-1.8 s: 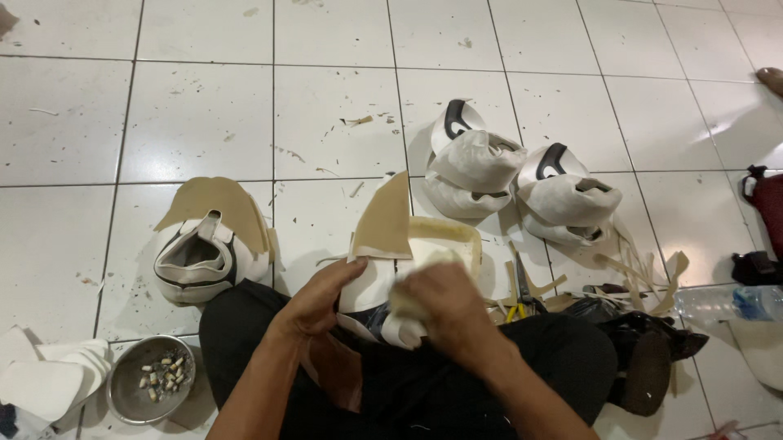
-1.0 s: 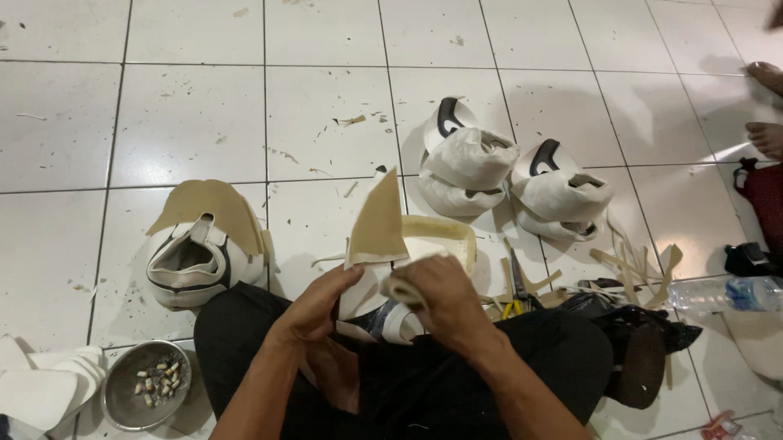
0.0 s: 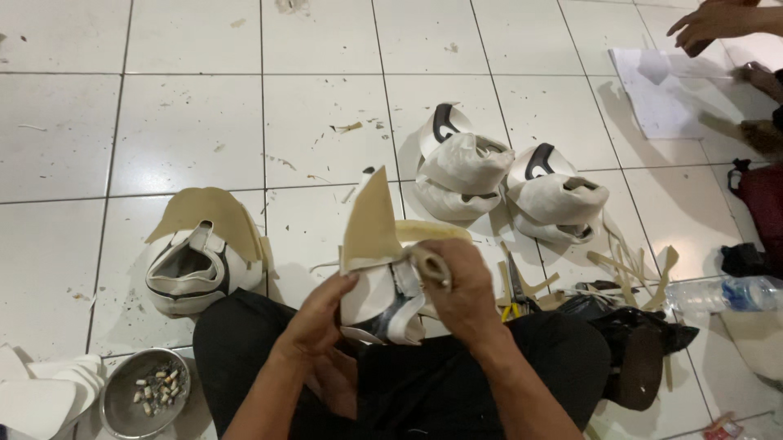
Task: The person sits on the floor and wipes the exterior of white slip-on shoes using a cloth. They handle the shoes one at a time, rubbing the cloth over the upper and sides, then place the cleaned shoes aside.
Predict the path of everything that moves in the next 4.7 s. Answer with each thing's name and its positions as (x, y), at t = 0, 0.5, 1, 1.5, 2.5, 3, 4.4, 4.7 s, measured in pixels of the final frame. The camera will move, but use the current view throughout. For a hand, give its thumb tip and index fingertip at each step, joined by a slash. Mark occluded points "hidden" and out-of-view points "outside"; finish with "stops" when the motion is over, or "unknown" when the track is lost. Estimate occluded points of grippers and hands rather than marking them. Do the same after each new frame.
white shoe upper with black trim: (377, 287) (349, 263) (414, 284) (421, 288) (399, 284) (384, 276) (382, 280) (417, 289)
rolled tan wiping cloth: (428, 265) (427, 338) (503, 273) (532, 290) (466, 301) (446, 310) (453, 352) (495, 332)
left hand: (356, 278)/(377, 274) (314, 254)/(341, 241) (341, 290)/(343, 272) (376, 295)/(390, 274) (372, 280)/(385, 268) (389, 290)/(400, 282) (354, 253)/(371, 243) (354, 268)/(379, 258)
right hand: (417, 273)/(416, 260) (407, 354)/(398, 347) (472, 295)/(472, 281) (501, 309)/(488, 288) (445, 304)/(448, 286) (435, 322)/(429, 301) (429, 361)/(426, 348) (458, 348)/(465, 334)

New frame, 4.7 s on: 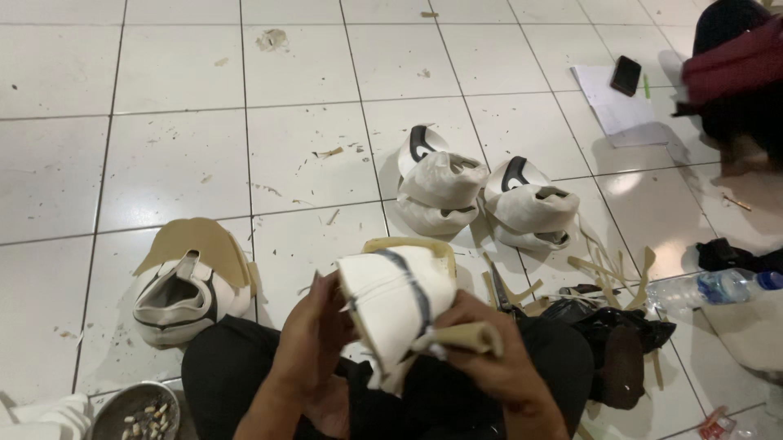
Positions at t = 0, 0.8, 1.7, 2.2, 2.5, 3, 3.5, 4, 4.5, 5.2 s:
white shoe upper with black trim: (391, 303) (403, 310) (405, 354) (381, 351) (407, 345) (379, 332) (344, 311) (357, 317) (366, 323) (370, 324)
rolled tan wiping cloth: (465, 339) (429, 359) (465, 308) (444, 300) (476, 281) (465, 267) (420, 268) (424, 263) (409, 292) (419, 269)
left hand: (331, 286)/(356, 276) (385, 306)/(393, 267) (373, 293)/(385, 305) (341, 277)/(373, 301) (366, 304)/(369, 319) (334, 319)/(338, 306) (320, 319)/(317, 284) (338, 303)/(336, 280) (356, 337)/(355, 288) (358, 334)/(363, 287)
right hand: (432, 357)/(438, 343) (419, 365)/(411, 347) (446, 332)/(442, 317) (437, 314)/(427, 304) (464, 295)/(452, 286) (453, 276)/(439, 279) (422, 280)/(424, 283) (425, 278)/(424, 274) (399, 301)/(395, 290) (397, 283)/(390, 271)

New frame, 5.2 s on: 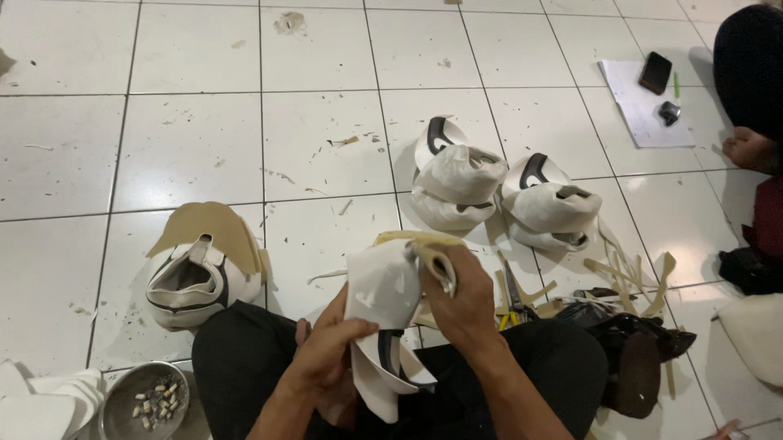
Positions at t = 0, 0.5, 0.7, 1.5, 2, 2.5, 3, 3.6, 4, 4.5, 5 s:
white shoe upper with black trim: (383, 318) (374, 313) (373, 317) (386, 284) (358, 310) (360, 323) (364, 327) (373, 323) (373, 333) (376, 299) (341, 247)
rolled tan wiping cloth: (437, 265) (422, 318) (439, 313) (392, 327) (441, 251) (434, 258) (446, 304) (405, 329) (399, 299) (465, 232) (424, 261)
left hand: (371, 328)/(376, 280) (350, 307)/(360, 279) (350, 311)/(363, 285) (367, 302)/(387, 279) (334, 301)/(348, 272) (338, 291)/(348, 288) (345, 288)/(364, 289) (354, 294)/(361, 291) (355, 292)/(372, 290) (356, 292)/(365, 276) (320, 264)/(328, 240)
right hand: (414, 278)/(407, 266) (413, 324)/(414, 302) (422, 311)/(425, 299) (392, 333)/(389, 308) (431, 265)/(438, 255) (437, 273)/(442, 276) (429, 311)/(428, 294) (410, 327)/(401, 310) (401, 316)/(390, 298) (443, 246)/(447, 237) (429, 277)/(433, 271)

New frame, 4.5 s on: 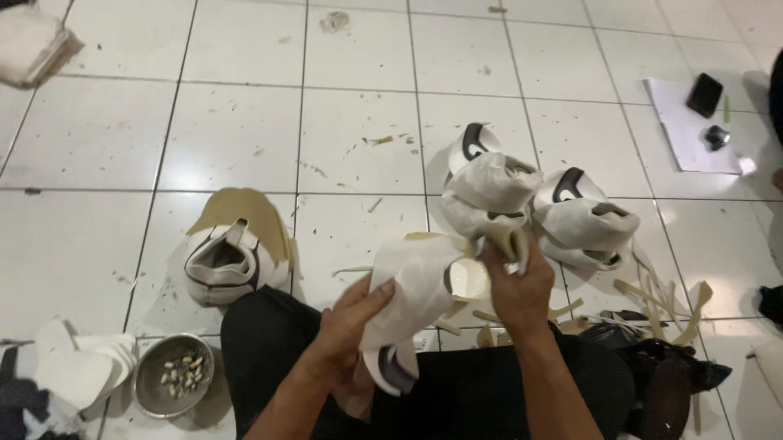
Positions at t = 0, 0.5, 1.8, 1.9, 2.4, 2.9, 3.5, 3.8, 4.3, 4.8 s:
white shoe upper with black trim: (406, 299) (379, 244) (408, 278) (410, 279) (418, 278) (418, 272) (399, 279) (395, 297) (400, 290) (410, 304)
rolled tan wiping cloth: (502, 242) (450, 268) (462, 309) (478, 281) (432, 340) (432, 319) (459, 270) (449, 277) (499, 282) (443, 295)
left hand: (389, 290)/(396, 276) (359, 259)/(367, 237) (390, 273)/(405, 268) (394, 276)/(409, 270) (400, 275)/(414, 269) (405, 285)/(405, 282) (379, 283)/(390, 267) (375, 260)/(389, 275) (389, 267)/(401, 274) (395, 272)/(395, 280)
right hand: (479, 254)/(483, 245) (453, 284)/(457, 278) (464, 308)/(471, 290) (460, 304)/(468, 286) (441, 338)/(435, 325) (439, 324)/(436, 315) (454, 284)/(458, 273) (456, 290)/(456, 286) (482, 293)/(487, 276) (439, 309)/(436, 287)

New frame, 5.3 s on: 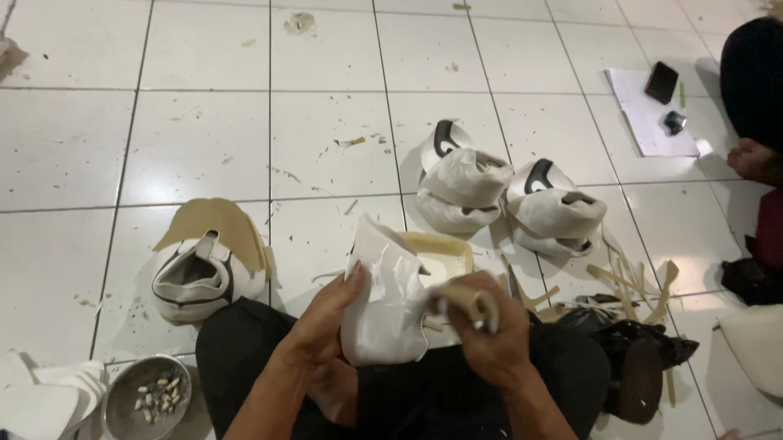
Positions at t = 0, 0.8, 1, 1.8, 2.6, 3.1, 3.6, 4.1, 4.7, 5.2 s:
white shoe upper with black trim: (382, 297) (386, 298) (385, 308) (345, 294) (353, 280) (364, 276) (376, 284) (374, 280) (378, 268) (367, 275)
rolled tan wiping cloth: (465, 304) (411, 352) (416, 305) (434, 265) (444, 268) (427, 304) (432, 279) (443, 286) (382, 333) (443, 260)
left hand: (363, 275)/(385, 280) (370, 272)/(381, 275) (376, 276)/(378, 278) (323, 283)/(329, 272) (343, 279)/(354, 281) (357, 316)/(360, 293) (358, 334)/(365, 310) (360, 329)/(364, 305) (345, 290)/(369, 286) (348, 310)/(358, 293)
right hand: (445, 308)/(448, 295) (410, 353)/(410, 331) (410, 319)/(413, 301) (433, 279)/(442, 283) (442, 285)/(445, 278) (416, 313)/(414, 294) (420, 298)/(420, 283) (421, 295)/(426, 283) (387, 350)/(382, 327) (439, 268)/(443, 263)

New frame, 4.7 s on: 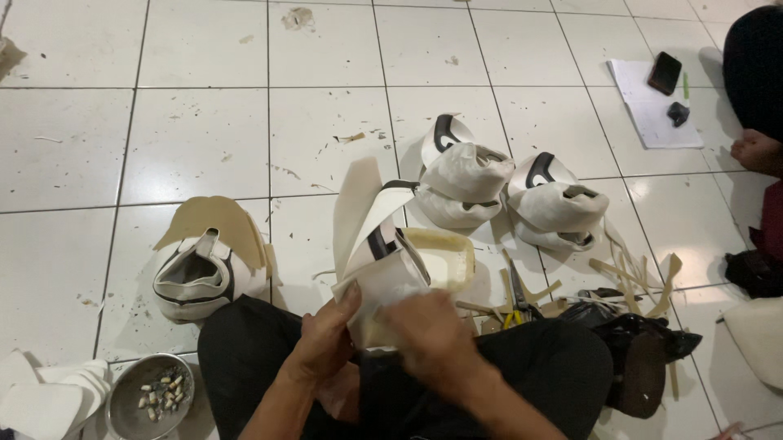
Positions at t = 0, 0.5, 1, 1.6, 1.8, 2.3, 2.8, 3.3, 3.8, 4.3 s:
white shoe upper with black trim: (377, 263) (366, 270) (376, 274) (376, 279) (376, 279) (373, 278) (378, 267) (377, 258) (364, 263) (371, 264)
rolled tan wiping cloth: (382, 328) (443, 255) (452, 255) (437, 273) (437, 274) (474, 268) (439, 297) (389, 321) (442, 263) (450, 260)
left hand: (344, 286)/(368, 281) (348, 305)/(357, 288) (355, 314)/(357, 299) (359, 316)/(364, 302) (357, 317)/(362, 301) (355, 318)/(361, 302) (365, 298)/(375, 284) (365, 294)/(380, 282) (346, 282)/(359, 268) (367, 312)/(360, 280)
right hand: (386, 345)/(382, 322) (439, 262)/(442, 257) (456, 273)/(447, 235) (443, 292)/(401, 269) (444, 293)/(404, 273) (470, 285)/(485, 240) (423, 313)/(434, 297) (408, 324)/(403, 306) (443, 272)/(447, 268) (444, 268)/(454, 268)

